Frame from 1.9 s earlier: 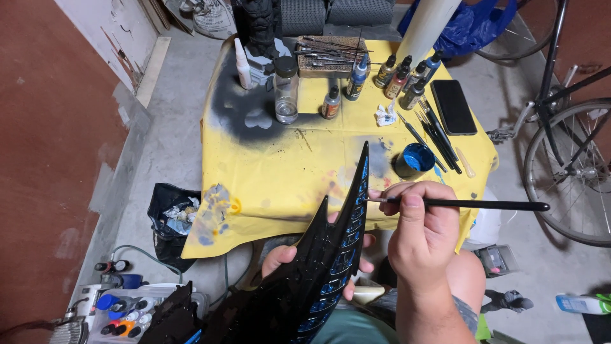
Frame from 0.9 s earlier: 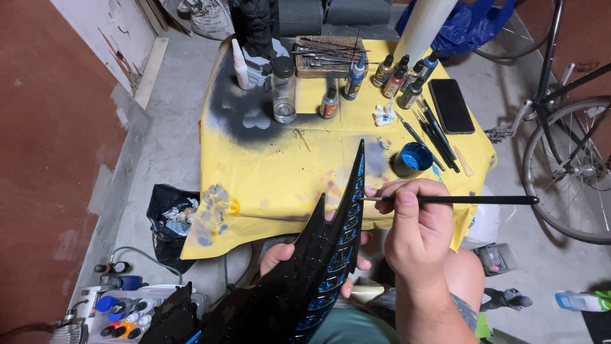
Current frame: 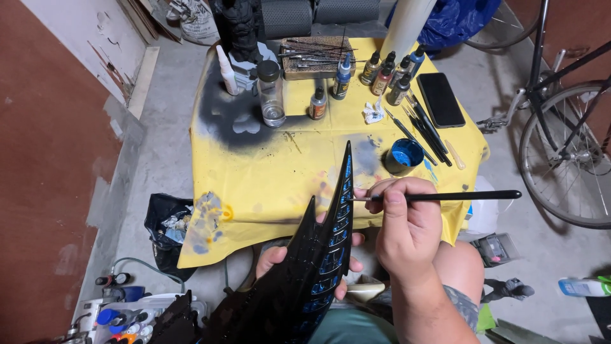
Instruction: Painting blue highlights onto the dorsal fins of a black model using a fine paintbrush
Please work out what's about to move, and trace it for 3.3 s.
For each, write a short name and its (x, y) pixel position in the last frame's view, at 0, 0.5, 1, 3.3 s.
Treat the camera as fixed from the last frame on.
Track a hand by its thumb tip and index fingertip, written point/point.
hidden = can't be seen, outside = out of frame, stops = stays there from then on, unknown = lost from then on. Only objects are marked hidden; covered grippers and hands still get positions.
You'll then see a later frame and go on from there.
black spiky model with blue highlights: (295, 281) (280, 272) (283, 244) (288, 278)
fine black paintbrush: (436, 197) (492, 172) (437, 151) (407, 239)
left hand: (287, 248)/(337, 212) (263, 241)/(300, 203) (262, 228)/(292, 193) (284, 320)/(328, 279)
right hand: (394, 190)/(389, 196) (464, 159)/(461, 158) (423, 149)/(419, 150) (368, 221)/(362, 217)

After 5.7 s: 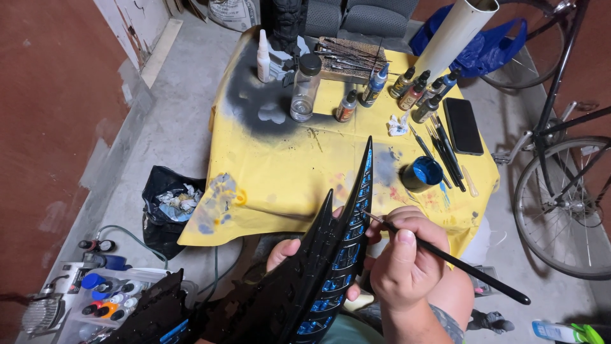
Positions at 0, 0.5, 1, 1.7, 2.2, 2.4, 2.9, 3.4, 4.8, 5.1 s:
fine black paintbrush: (446, 256) (445, 257) (444, 257) (450, 255) (469, 243) (467, 241) (461, 239) (461, 241) (462, 240) (488, 253)
right hand: (406, 232)/(399, 229) (405, 233)/(399, 231) (406, 232)/(399, 230) (416, 238)/(407, 232) (432, 235)/(419, 232) (429, 234)/(417, 231) (423, 232)/(412, 228) (422, 231)/(412, 227) (425, 230)/(414, 227) (468, 250)/(448, 239)

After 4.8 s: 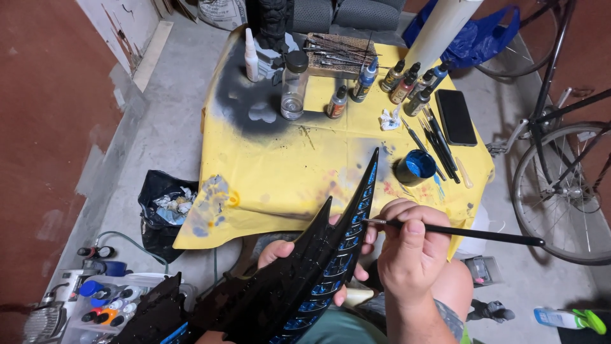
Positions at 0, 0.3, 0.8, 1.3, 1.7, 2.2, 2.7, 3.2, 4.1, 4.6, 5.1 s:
black spiky model with blue highlights: (300, 277) (303, 273) (298, 268) (312, 278) (313, 279) (313, 281) (314, 281) (315, 281) (292, 242) (291, 240) (285, 247)
fine black paintbrush: (453, 230) (478, 242) (502, 229) (466, 239) (463, 243) (461, 239) (460, 236) (462, 237) (462, 164) (442, 160) (489, 182)
left hand: (292, 247)/(343, 220) (289, 243)/(342, 220) (282, 237)/(327, 214) (298, 250)/(355, 229) (298, 250)/(351, 227) (299, 253)/(351, 227) (301, 250)/(351, 226) (302, 251)/(352, 226) (276, 215)/(310, 185) (277, 212)/(312, 183) (277, 215)/(319, 182)
right hand: (416, 222)/(405, 219) (458, 240)/(439, 230) (478, 218)/(471, 214) (438, 238)/(427, 233) (428, 238)/(415, 233) (423, 235)/(411, 235) (423, 231)/(410, 235) (426, 231)/(409, 236) (448, 163)/(444, 161) (429, 159)/(428, 155) (471, 174)/(468, 173)

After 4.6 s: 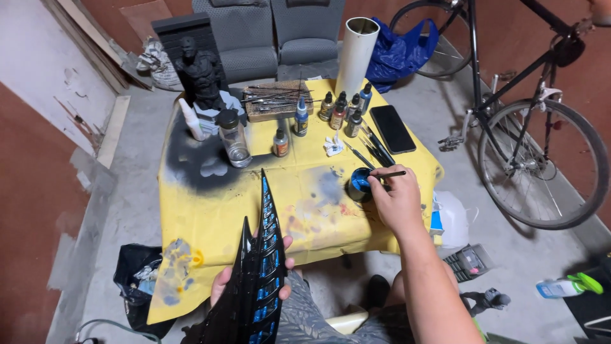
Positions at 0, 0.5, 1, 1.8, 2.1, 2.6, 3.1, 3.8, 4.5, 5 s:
black spiky model with blue highlights: (252, 291) (246, 300) (259, 313) (250, 324) stops
fine black paintbrush: (384, 176) (421, 189) (361, 262) (368, 283) stops
left hand: (231, 268)/(264, 229) (231, 271)/(269, 227) (244, 283)/(289, 246) (241, 292)/(284, 246) (243, 288)/(282, 247) stops
right hand: (372, 178)/(371, 174) (405, 186)/(402, 185) (344, 262)/(336, 251) (328, 270)/(326, 266) (327, 268)/(323, 263) stops

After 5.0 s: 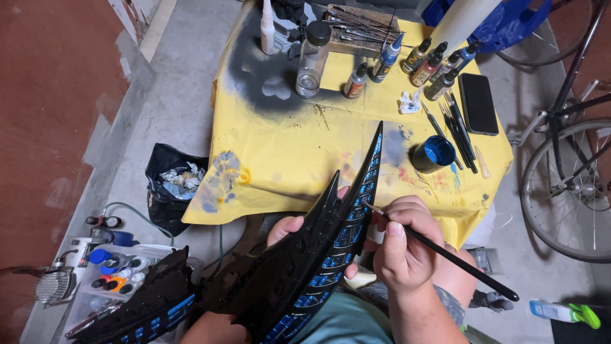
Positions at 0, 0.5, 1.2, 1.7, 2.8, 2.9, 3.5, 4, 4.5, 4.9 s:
fine black paintbrush: (440, 249) (442, 250) (465, 250) (464, 245) (460, 240) (463, 240) (459, 240) (460, 242) (460, 249) (460, 257)
left hand: (303, 219)/(349, 190) (303, 219)/(351, 191) (302, 229)/(357, 202) stops
right hand: (396, 224)/(394, 217) (400, 223)/(396, 219) (419, 237)/(415, 233) (412, 234)/(411, 230) (412, 227)/(409, 226) (416, 230)/(410, 226) (412, 228)/(407, 226) (412, 228)/(409, 226) (411, 229)/(409, 230) (411, 235)/(408, 233)

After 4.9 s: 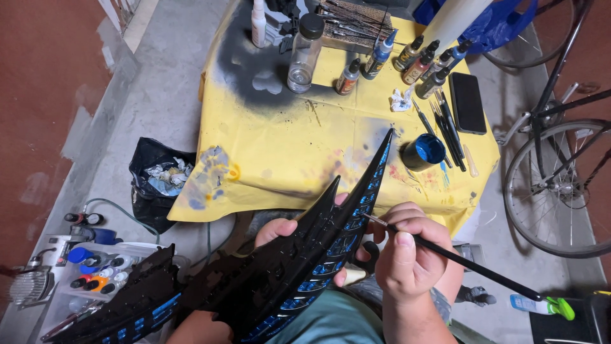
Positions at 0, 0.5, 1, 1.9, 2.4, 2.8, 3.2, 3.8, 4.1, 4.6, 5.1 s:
black spiky model with blue highlights: (294, 256) (294, 255) (294, 255) (302, 251) (293, 243) (292, 214) (297, 211) (287, 221) (302, 228) (302, 246) (305, 250)
fine black paintbrush: (452, 255) (447, 258) (447, 259) (460, 254) (497, 241) (489, 154) (452, 146) (503, 170) (468, 234) (450, 256) (449, 258)
left hand: (295, 226)/(348, 197) (295, 224)/(347, 197) (295, 222)/(348, 197) (294, 215)/(339, 200) (282, 208)/(339, 204) (278, 188)/(328, 169) (286, 183)/(331, 166) (279, 186)/(327, 156) (294, 194)/(365, 189) (295, 209)/(369, 200) (299, 214)/(353, 185)
right hand: (404, 233)/(401, 231) (400, 234)/(397, 228) (397, 234)/(396, 230) (416, 241)/(412, 231) (461, 225)/(444, 218) (471, 148)/(462, 150) (440, 145)/(439, 141) (474, 157)/(468, 160) (434, 230)/(438, 219) (412, 243)/(413, 234) (401, 232)/(399, 228)

